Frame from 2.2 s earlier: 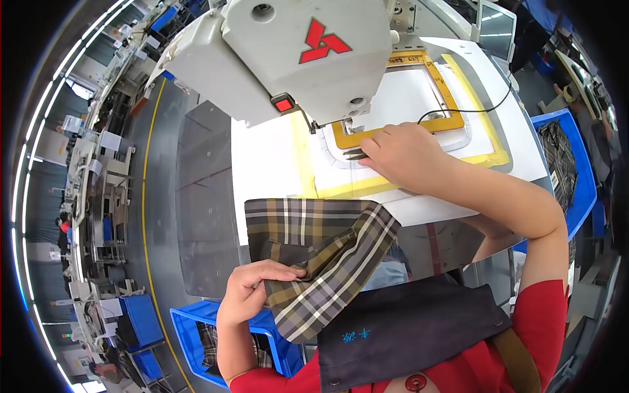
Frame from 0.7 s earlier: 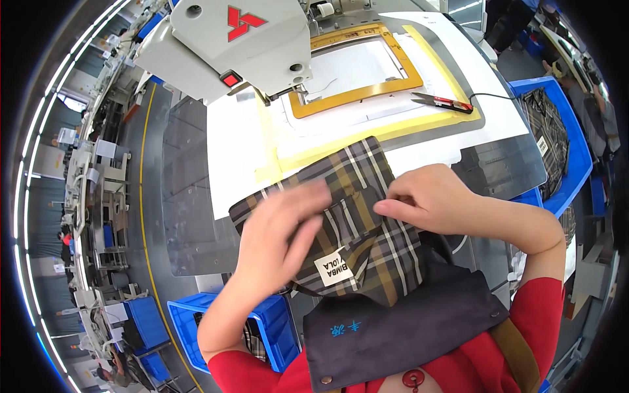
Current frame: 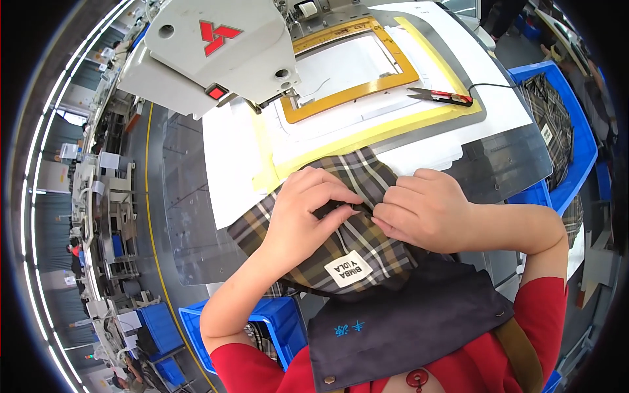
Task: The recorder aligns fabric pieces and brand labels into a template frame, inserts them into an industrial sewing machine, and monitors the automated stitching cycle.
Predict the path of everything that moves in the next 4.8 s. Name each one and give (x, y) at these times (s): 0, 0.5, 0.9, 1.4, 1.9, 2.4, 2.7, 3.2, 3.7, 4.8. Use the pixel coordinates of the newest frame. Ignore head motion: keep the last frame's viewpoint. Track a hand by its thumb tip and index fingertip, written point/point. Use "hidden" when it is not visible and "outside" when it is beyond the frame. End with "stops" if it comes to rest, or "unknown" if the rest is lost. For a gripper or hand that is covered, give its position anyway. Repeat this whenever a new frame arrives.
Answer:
plaid fabric panel with sewn labelled pocket: (334, 231) (354, 231) (354, 211) (361, 212) (397, 168) (399, 167) (375, 171) (473, 19) (544, 102) (544, 102)
left hand: (349, 212)/(351, 200) (350, 195)/(344, 187) (312, 158)/(311, 154) (337, 138)/(338, 128) (303, 210)/(297, 179) (327, 207)/(336, 185) (345, 207)/(341, 171) (286, 167)/(288, 160) (281, 180)/(286, 178) (312, 176)/(315, 167)
right hand: (383, 218)/(386, 213) (382, 198)/(391, 188) (409, 176)/(417, 181) (382, 168)/(383, 153) (444, 140)/(428, 119) (448, 132)/(441, 112) (408, 176)/(363, 57) (515, 19)/(509, 17) (430, 34)/(428, 35) (453, 11)/(448, 15)

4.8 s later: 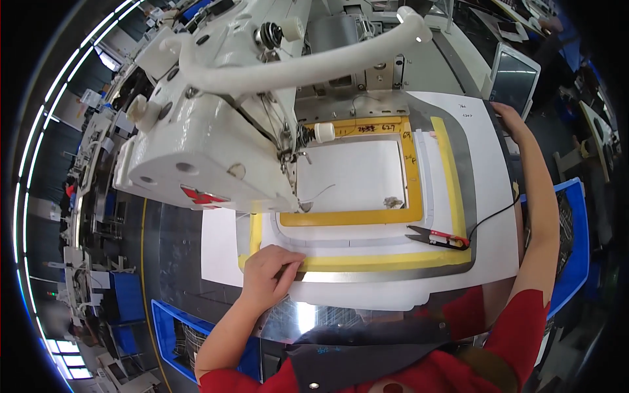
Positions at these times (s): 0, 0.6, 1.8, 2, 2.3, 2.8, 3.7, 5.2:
red and black thread snips: (439, 238) (466, 216) (473, 207) stops
white rounded strip: (364, 294) (364, 294) (323, 289) (319, 284) (315, 267) (315, 210) (348, 202) hidden
white rounded strip: hidden hidden (338, 320) (331, 319) (335, 310) (325, 303) (325, 303) (293, 293)
white rounded strip: hidden hidden hidden hidden (326, 324) (318, 313) (318, 313) hidden
left hand: (295, 262)/(299, 257) (324, 295)/(328, 276) (310, 283)/(308, 276) (306, 280)/(300, 275) (309, 278)/(299, 268) (312, 281)/(318, 258) (320, 252)/(312, 215) (247, 341)/(245, 317)
right hand: (490, 102)/(483, 103) (471, 224)/(468, 205) (339, 286)/(339, 274) (334, 278)/(340, 270) (338, 257)/(343, 255) (326, 202)/(341, 193) (388, 197)/(410, 189) (340, 283)/(329, 277)

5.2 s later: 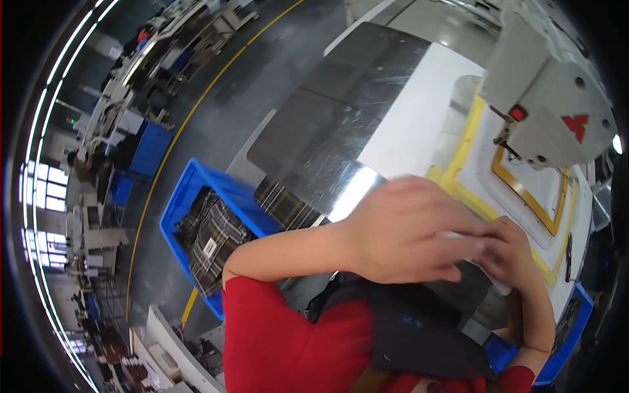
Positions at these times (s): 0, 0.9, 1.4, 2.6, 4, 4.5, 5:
white rounded strip: (454, 237) (458, 260) hidden (443, 253) (451, 267) stops
white rounded strip: hidden (468, 270) hidden (461, 272) (444, 280) stops
plain plaid fabric panel: (287, 204) (285, 204) (282, 205) (277, 200) (388, 154) (411, 157) (488, 188)
left hand: (430, 269)/(454, 237) (307, 201)/(305, 203) (323, 209)/(318, 203) (307, 200)/(304, 202) (426, 130)/(426, 112) (441, 108)/(439, 86) (439, 101)/(446, 92)
right hand: (483, 251)/(483, 240) (470, 265)/(468, 256) unknown

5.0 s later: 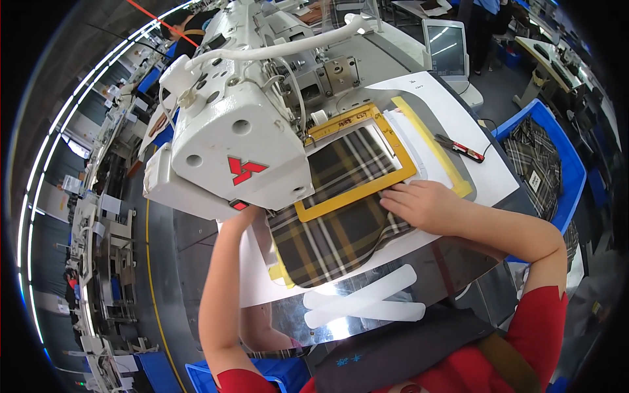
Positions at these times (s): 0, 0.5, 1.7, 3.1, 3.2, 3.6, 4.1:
plain plaid fabric panel: (339, 208) (357, 198) (352, 172) (359, 170) stops
plaid pocket piece with white brand label: (535, 181) (535, 181) (535, 181) (525, 180) (532, 179) (540, 184) (567, 183)
left hand: (258, 189)/(256, 176) (278, 183)/(276, 170) (334, 268)/(324, 237) (311, 265)/(313, 252) (375, 332)/(381, 304) outside (472, 381)/(471, 383)
right hand: (404, 211)/(387, 200) (388, 129)/(386, 124) (408, 230)/(401, 204) (538, 174)/(542, 169) (548, 172)/(553, 170) (558, 180)/(562, 178) (584, 187)/(585, 186)

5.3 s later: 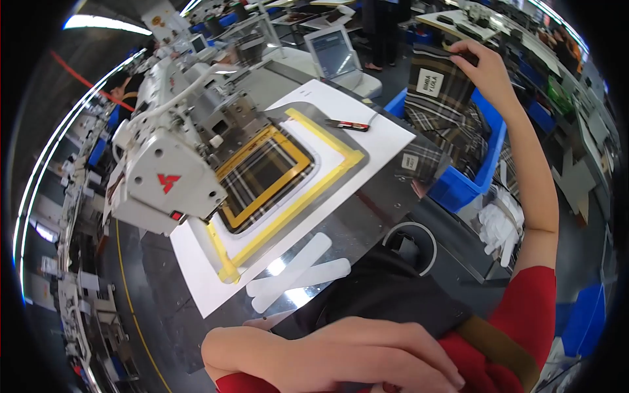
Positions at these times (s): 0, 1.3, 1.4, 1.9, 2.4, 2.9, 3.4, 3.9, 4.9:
plaid pocket piece with white brand label: (435, 88) (286, 166) (269, 171) (263, 182) (261, 183) (261, 182) (260, 180) (261, 185) (266, 170)
left hand: outside (214, 253)/(220, 248) (207, 240)/(210, 236) (231, 204)/(228, 193) (231, 208)/(226, 193) (228, 212)/(226, 206) (225, 211)/(223, 203) (227, 209)/(225, 200) (237, 212)/(233, 195)
right hand: (453, 56)/(452, 47) (290, 134)/(297, 133) (271, 140)/(276, 137) (264, 153)/(262, 152) (283, 177)/(274, 168) (285, 168)/(283, 154) (265, 205)/(254, 195) (267, 173)/(263, 161) (265, 225)/(251, 219)

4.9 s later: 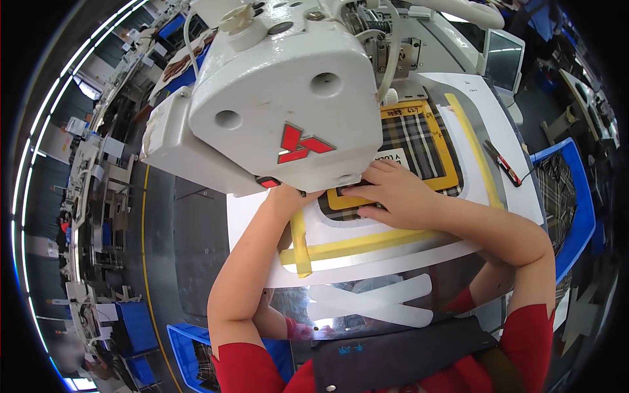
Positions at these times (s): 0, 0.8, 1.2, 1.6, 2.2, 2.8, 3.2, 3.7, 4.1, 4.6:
plaid pocket piece with white brand label: (398, 152) (399, 155) (399, 154) (407, 151) (401, 148) (386, 169) stops
left hand: (330, 174)/(334, 151) (330, 175)/(333, 149) (333, 158)/(336, 132) (329, 150)/(335, 127) (324, 155)/(332, 137) (310, 162)/(319, 152) (308, 163)/(310, 150) (315, 189)/(313, 171) (388, 196)/(396, 159) (365, 204)/(366, 165)
right hand: (361, 214)/(347, 196) (361, 210)/(349, 196) (363, 208)/(352, 191) (366, 204)/(359, 190) (362, 200)/(361, 186) (357, 164)/(350, 148) (357, 174)/(348, 156) (412, 167)/(410, 139) (426, 166)/(423, 140) (426, 166)/(424, 140)

